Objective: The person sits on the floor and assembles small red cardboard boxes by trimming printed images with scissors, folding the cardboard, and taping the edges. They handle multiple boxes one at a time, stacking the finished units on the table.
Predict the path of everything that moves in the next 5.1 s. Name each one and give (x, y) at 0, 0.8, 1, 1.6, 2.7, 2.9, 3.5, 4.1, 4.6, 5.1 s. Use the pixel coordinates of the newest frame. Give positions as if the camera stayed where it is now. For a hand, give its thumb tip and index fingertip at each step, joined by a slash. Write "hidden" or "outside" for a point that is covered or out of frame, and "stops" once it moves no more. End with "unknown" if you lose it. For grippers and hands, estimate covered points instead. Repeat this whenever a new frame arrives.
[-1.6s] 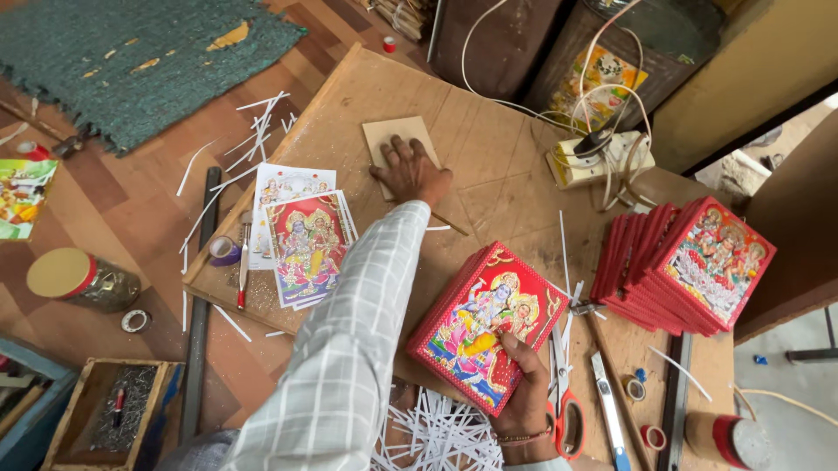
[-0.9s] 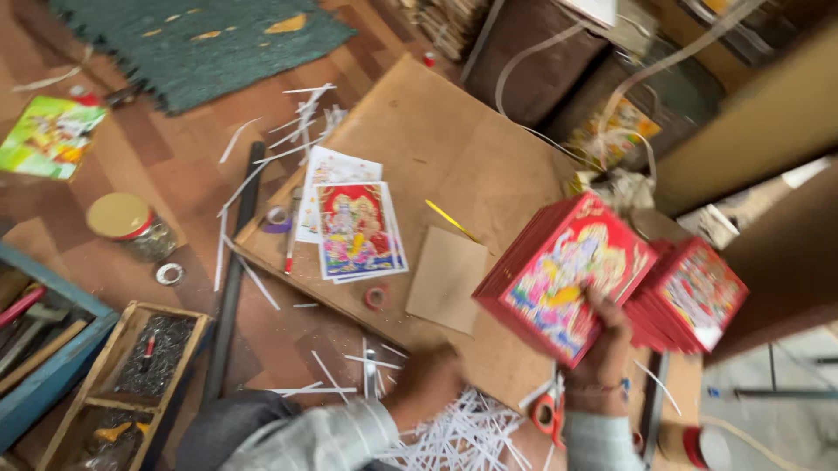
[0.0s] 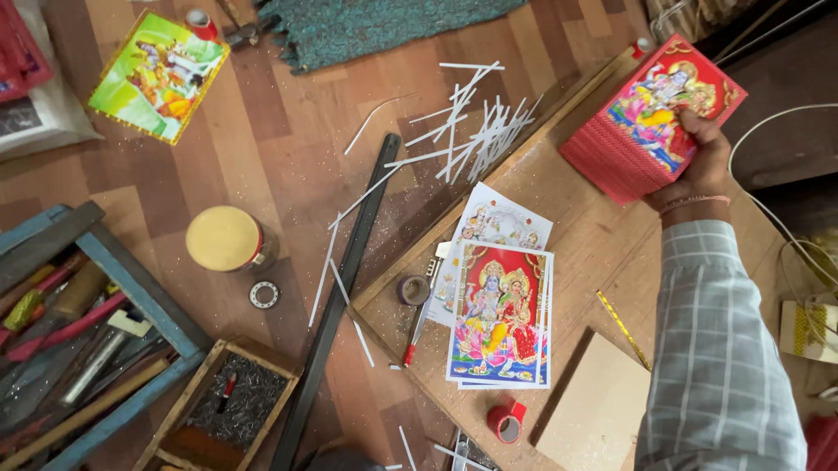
stack of red framed pictures of three deities on a lotus: outside outside outside outside outside outside (680, 454) (697, 466) (701, 469) outside
left hand: (517, 467)/(512, 449) outside outside outside outside outside outside/(706, 426) outside/(725, 425) outside/(715, 419) outside
right hand: (684, 113)/(667, 92) (673, 321)/(698, 300) outside outside outside outside outside outside outside/(659, 470) outside

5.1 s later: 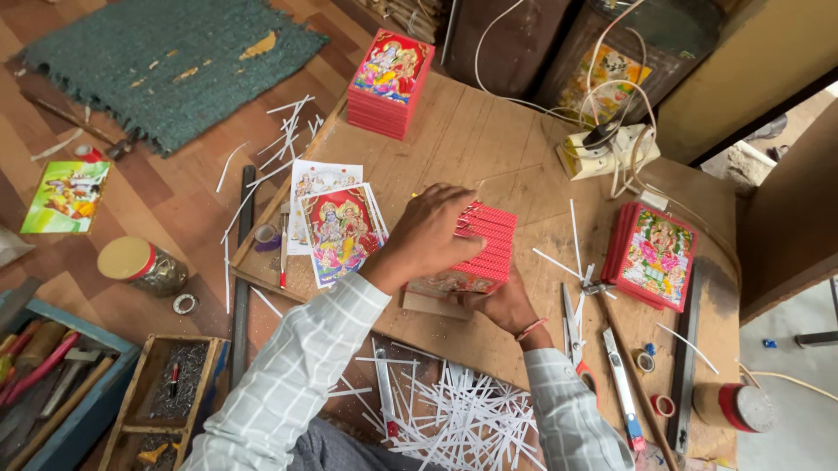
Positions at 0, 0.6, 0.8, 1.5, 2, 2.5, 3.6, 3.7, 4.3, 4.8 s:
stack of red framed pictures of three deities on a lotus: (471, 249) (464, 245) (465, 246) (452, 246) (447, 102) (442, 88) (446, 97) stops
short stack of red framed Ganesha pictures: (651, 256) (651, 256) (651, 256) (651, 256) (651, 256) (651, 256) (651, 256) (651, 256) (668, 253) (679, 265)
left hand: (487, 243)/(477, 188) (442, 313)/(421, 212) (441, 297)/(424, 212) (412, 219)/(418, 221) (313, 181)/(294, 167) (335, 171)/(318, 154) (437, 259)/(437, 237) (491, 287)/(488, 266) (668, 257)/(640, 267) (662, 260)/(643, 238)
right hand: (457, 299)/(463, 250) (460, 298)/(459, 269) (459, 301)/(460, 267) (466, 269)/(456, 249) (451, 97)/(445, 86) (446, 84)/(438, 80) (630, 273)/(652, 272) (666, 284)/(680, 302) (673, 280)/(670, 287) (678, 286)/(671, 268)

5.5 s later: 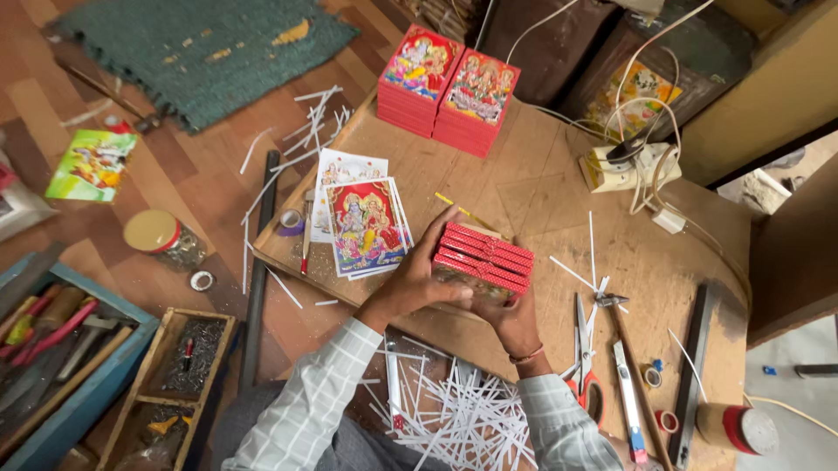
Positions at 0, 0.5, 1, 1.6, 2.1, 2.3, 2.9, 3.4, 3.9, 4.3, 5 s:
short stack of red framed Ganesha pictures: (482, 264) (481, 265) (458, 278) (541, 129) (529, 128) (528, 130) stops
left hand: (465, 296)/(454, 210) (468, 289)/(464, 238) (465, 254)/(465, 247) (393, 193)/(387, 187) (413, 192)/(406, 183) (421, 196)/(413, 187) (417, 213)/(417, 203) (88, 143)/(98, 142) outside outside outside
right hand: (467, 300)/(500, 247) (461, 296)/(471, 271) (468, 286)/(471, 266) (546, 121)/(542, 119) (534, 119)/(533, 120) (532, 124)/(540, 131) (429, 231)/(434, 231) (434, 239)/(440, 242) (448, 245)/(457, 249) (443, 247)/(452, 251) (421, 240)/(429, 241)

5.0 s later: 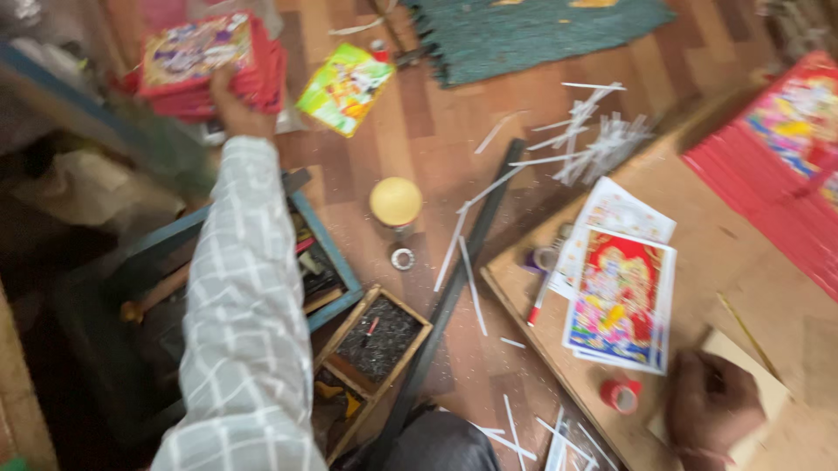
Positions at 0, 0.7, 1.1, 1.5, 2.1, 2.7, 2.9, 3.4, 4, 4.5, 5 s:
stack of red framed pictures of standing deities: (207, 63) (681, 248) (834, 469) (817, 459) (792, 457) (773, 442) (791, 446) (777, 444) (757, 419) (750, 416) (739, 392)
left hand: (215, 49)/(229, 30) (623, 330)/(643, 260) outside/(835, 410) outside/(812, 383) outside/(817, 406) outside/(800, 412) outside/(809, 410) outside/(810, 446) (779, 431)/(766, 414) (780, 426)/(769, 413) (778, 402)/(777, 376)
right hand: (688, 356)/(695, 359) outside/(785, 344) outside outside/(820, 469) outside/(801, 469) outside/(742, 456) outside/(781, 463) outside/(779, 456) outside/(762, 442) outside/(753, 442) outside

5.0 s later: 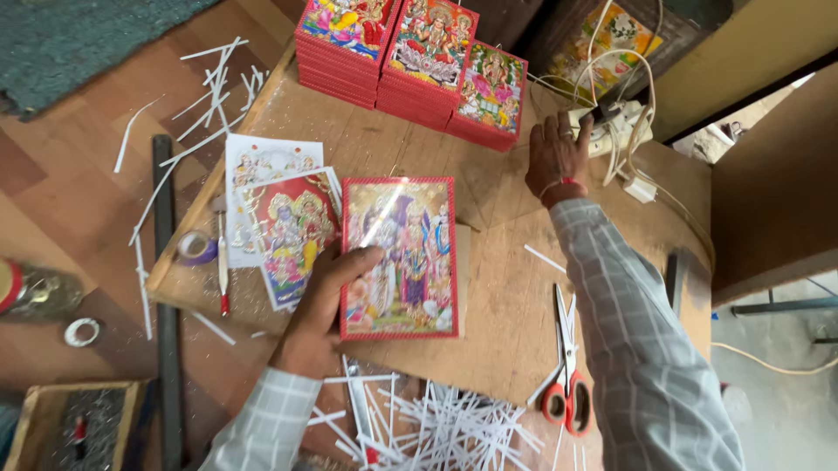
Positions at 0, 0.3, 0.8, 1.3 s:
stack of red framed pictures of standing deities: (398, 258) (391, 246) (383, 241) (392, 236)
cream power strip with plugs: (608, 130) (614, 125) (675, 172) (654, 153)
left hand: (373, 256)/(385, 232) (366, 241)/(383, 224) (357, 234)/(373, 222) (367, 231)/(383, 215)
right hand: (538, 157)/(539, 131) (553, 123)/(555, 129) (620, 140)/(627, 139) (504, 177)/(528, 145)

